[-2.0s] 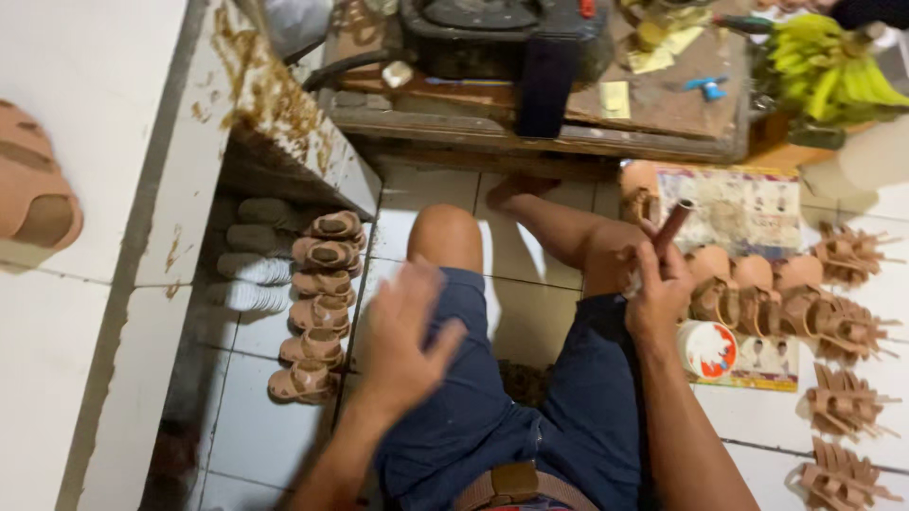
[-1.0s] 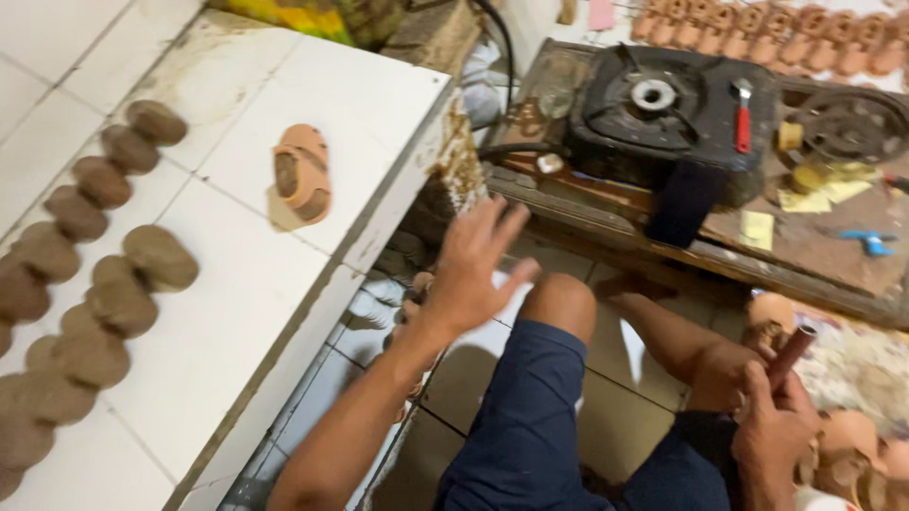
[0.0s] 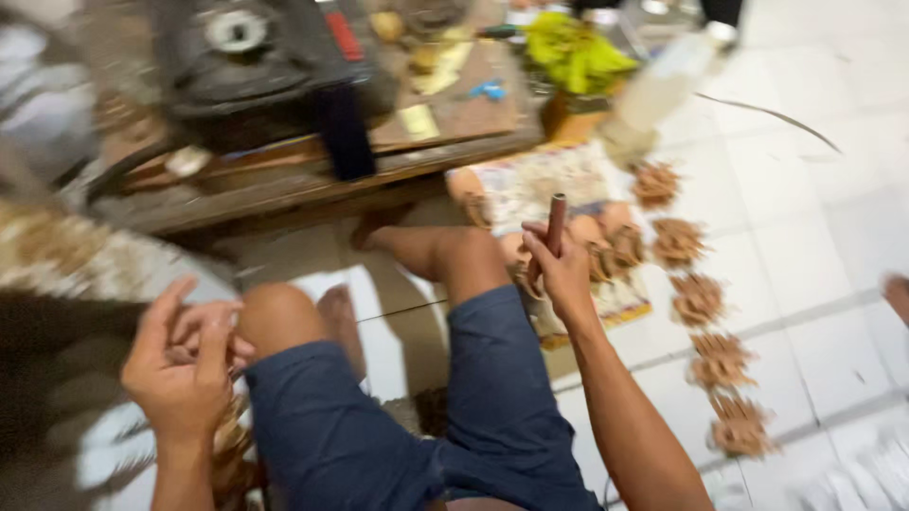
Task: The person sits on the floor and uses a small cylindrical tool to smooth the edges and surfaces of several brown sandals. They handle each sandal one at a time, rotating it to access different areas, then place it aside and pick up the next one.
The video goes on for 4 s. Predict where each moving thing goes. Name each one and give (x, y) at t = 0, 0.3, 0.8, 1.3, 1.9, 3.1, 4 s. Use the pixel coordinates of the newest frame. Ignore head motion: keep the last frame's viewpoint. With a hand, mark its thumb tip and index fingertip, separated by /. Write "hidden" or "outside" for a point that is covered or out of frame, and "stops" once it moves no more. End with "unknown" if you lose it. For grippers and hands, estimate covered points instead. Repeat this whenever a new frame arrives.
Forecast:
reddish-brown cylindrical tube tool: (555, 227) (649, 227) (490, 194) (499, 300) (355, 343) (361, 347) (372, 343)
small brown sandal on a last: (470, 196) (470, 196) (473, 198) (361, 295) (315, 334) (330, 330) (333, 328)
left hand: (211, 313)/(188, 281) (286, 290)/(282, 266) (302, 290)/(296, 270) (320, 293)/(335, 260) (276, 318)/(286, 288) (300, 313)/(302, 283) (295, 312)/(299, 282)
right hand: (532, 230)/(530, 220) (614, 218)/(625, 215) (467, 203)/(477, 190) (454, 316)/(440, 296) (379, 365)/(356, 327) (379, 350)/(354, 330) (385, 349)/(365, 323)

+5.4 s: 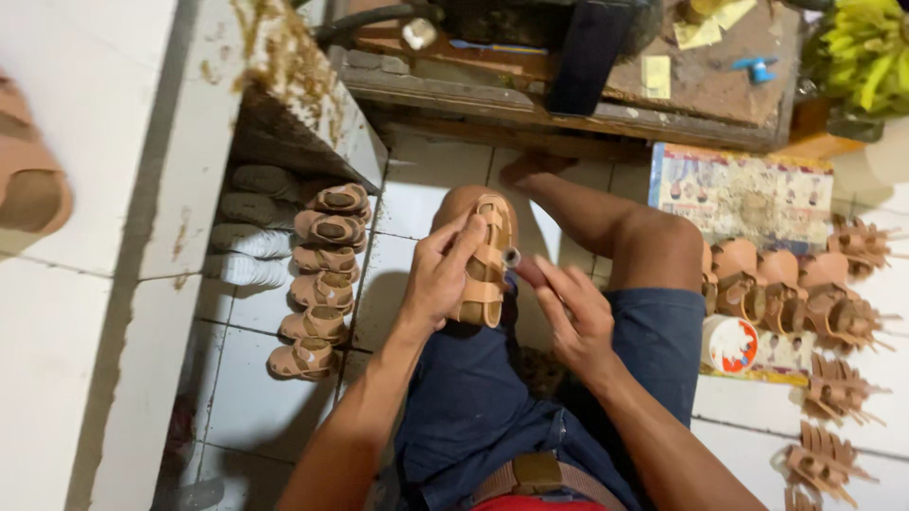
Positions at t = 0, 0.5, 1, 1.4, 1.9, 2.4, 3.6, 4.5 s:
reddish-brown cylindrical tube tool: (530, 271) (592, 251) (522, 268) (531, 266) (548, 260) (545, 254) (524, 264) (528, 280)
small brown sandal on a last: (484, 263) (475, 273) (477, 280) (478, 280) (485, 253) (489, 250) (495, 275) (493, 266)
left hand: (475, 225)/(488, 208) (496, 282)/(483, 211) (503, 293)/(508, 232) (505, 294)/(510, 231) (512, 297)/(511, 208) (511, 294)/(513, 212) (510, 302)/(517, 223) (508, 299)/(515, 223)
right hand: (535, 287)/(533, 256) (592, 279)/(589, 246) (542, 281)/(536, 251) (546, 283)/(539, 252) (551, 277)/(550, 242) (550, 272)/(547, 240) (542, 279)/(539, 248) (546, 291)/(543, 258)

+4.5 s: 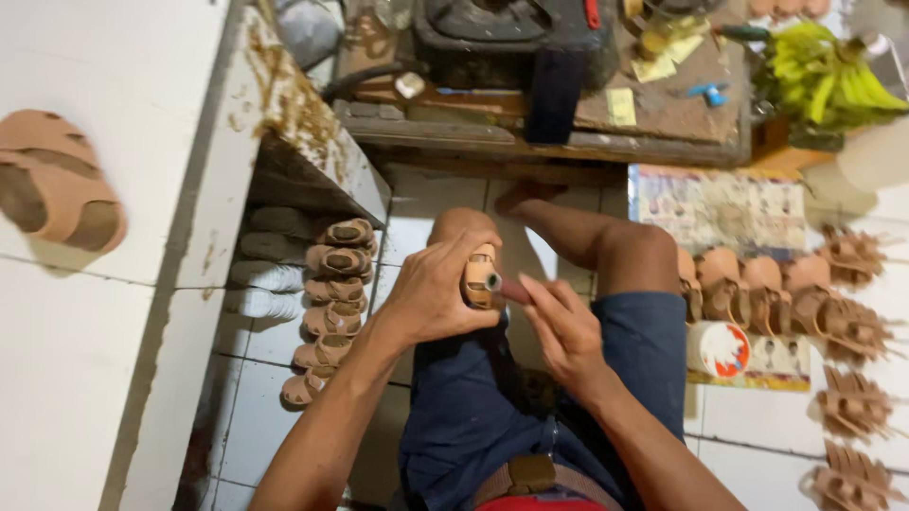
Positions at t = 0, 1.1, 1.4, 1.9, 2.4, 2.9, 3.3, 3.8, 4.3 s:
reddish-brown cylindrical tube tool: (514, 291) (553, 243) (492, 329) (515, 335) (526, 324) (566, 291) (489, 310) (508, 305) (494, 293)
small brown sandal on a last: (480, 278) (488, 306) (472, 293) (472, 297) (462, 295) (453, 276) (458, 275) (458, 278) (466, 283)
left hand: (496, 308)/(496, 239) (473, 269)/(488, 255) (464, 259)/(469, 253) (461, 260)/(471, 257) (453, 259)/(454, 245) (437, 245)/(444, 229) (448, 243)/(430, 220) (448, 247)/(434, 223) (458, 253)/(444, 225)
right hand: (532, 301)/(525, 270) (559, 274)/(561, 237) (522, 339)/(517, 311) (532, 340)/(524, 318) (541, 334)/(535, 307) (571, 312)/(568, 282) (511, 321)/(500, 294) (523, 318)/(511, 292) (518, 308)/(507, 282)

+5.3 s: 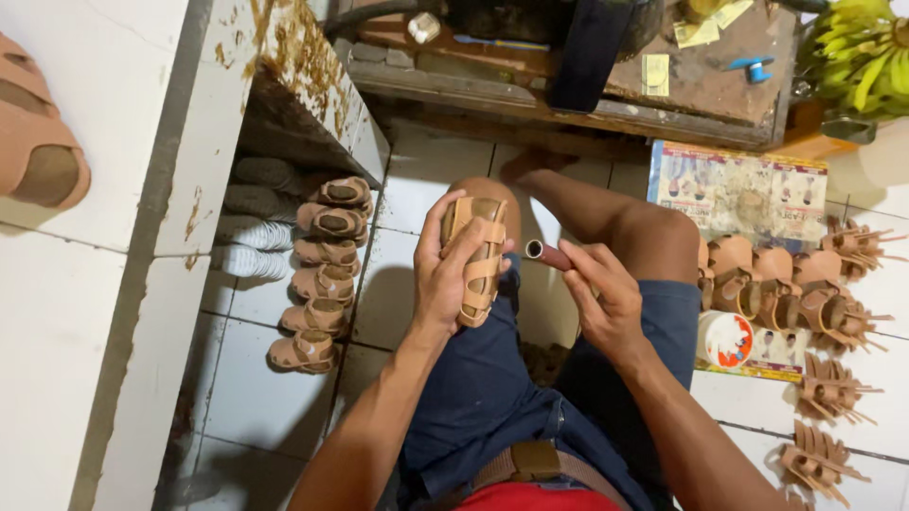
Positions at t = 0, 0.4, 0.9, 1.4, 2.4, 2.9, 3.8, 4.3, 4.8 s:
reddish-brown cylindrical tube tool: (554, 257) (544, 240) (507, 239) (582, 247) (499, 254) (563, 254) (614, 287) (709, 288) (673, 282)
small brown sandal on a last: (479, 260) (481, 262) (486, 266) (516, 305) (468, 300) (498, 330) (332, 273) (310, 259) (311, 257)
left hand: (477, 225)/(466, 192) (475, 225)/(469, 196) (482, 225)/(474, 195) (530, 264)/(515, 217) (457, 265)/(482, 255) (509, 290)/(510, 265) (321, 271)/(309, 264) (305, 248)/(283, 264) (329, 239)/(288, 260)
right hand: (554, 268)/(551, 238) (552, 257)/(548, 228) (539, 256)/(534, 227) (574, 281)/(571, 279) (518, 277)/(513, 246) (562, 293)/(554, 283) (590, 287)/(596, 255) (676, 293)/(680, 275) (647, 292)/(655, 274)

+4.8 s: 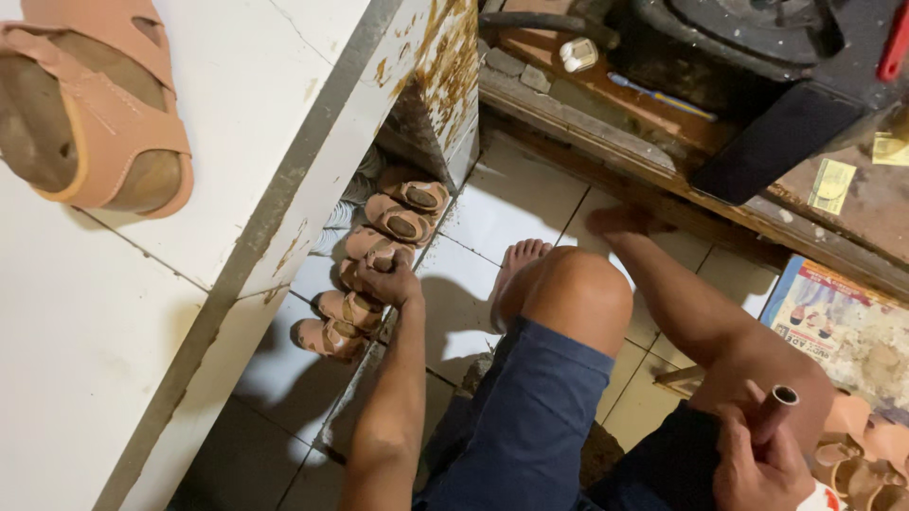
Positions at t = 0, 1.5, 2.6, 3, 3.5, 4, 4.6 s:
reddish-brown cylindrical tube tool: (771, 417) outside (679, 393) (604, 381) (591, 383) (585, 368) (617, 396)
small brown sandal on a last: (375, 251) hidden (399, 267) stops
small brown sandal on a last: hidden outside (623, 438) (601, 371) (622, 384) (628, 385) (616, 378)
left hand: (397, 236)/(349, 244) (567, 259)/(569, 240) (562, 334)/(609, 316) (591, 299)/(597, 262) (615, 321)/(615, 277) (621, 327)/(616, 272) (609, 320)/(604, 271)
right hand: (734, 416)/(749, 398) outside (686, 421)/(657, 383) (619, 417)/(625, 382) (612, 406)/(620, 379) (613, 407)/(626, 385) (628, 412)/(637, 382)

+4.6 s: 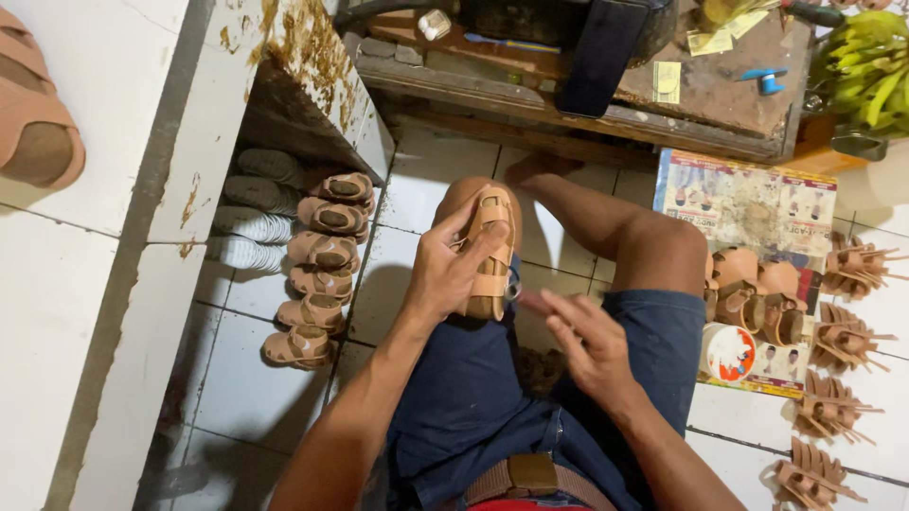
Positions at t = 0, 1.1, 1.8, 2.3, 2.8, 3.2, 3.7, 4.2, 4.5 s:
reddish-brown cylindrical tube tool: (534, 301) (502, 241) (535, 270) (597, 256) (524, 255) (525, 253) (539, 255) (566, 243) (536, 246)
small brown sandal on a last: (489, 254) (494, 259) (487, 258) (480, 261) (484, 271) (487, 271) (483, 272) (499, 226) (501, 229)
left hand: (496, 229)/(492, 198) (493, 225)/(498, 202) (475, 220)/(492, 217) (503, 263)/(490, 205) (510, 283)/(520, 232) (512, 284)/(525, 234) (508, 287)/(522, 237) (519, 275)/(525, 199) (518, 271)/(527, 201)
right hand: (547, 312)/(545, 283) (533, 277)/(535, 248) (537, 284)/(539, 254) (598, 282)/(596, 254) (544, 273)/(541, 242) (544, 273)/(539, 243) (552, 268)/(548, 238) (570, 261)/(569, 231) (548, 256)/(545, 226)

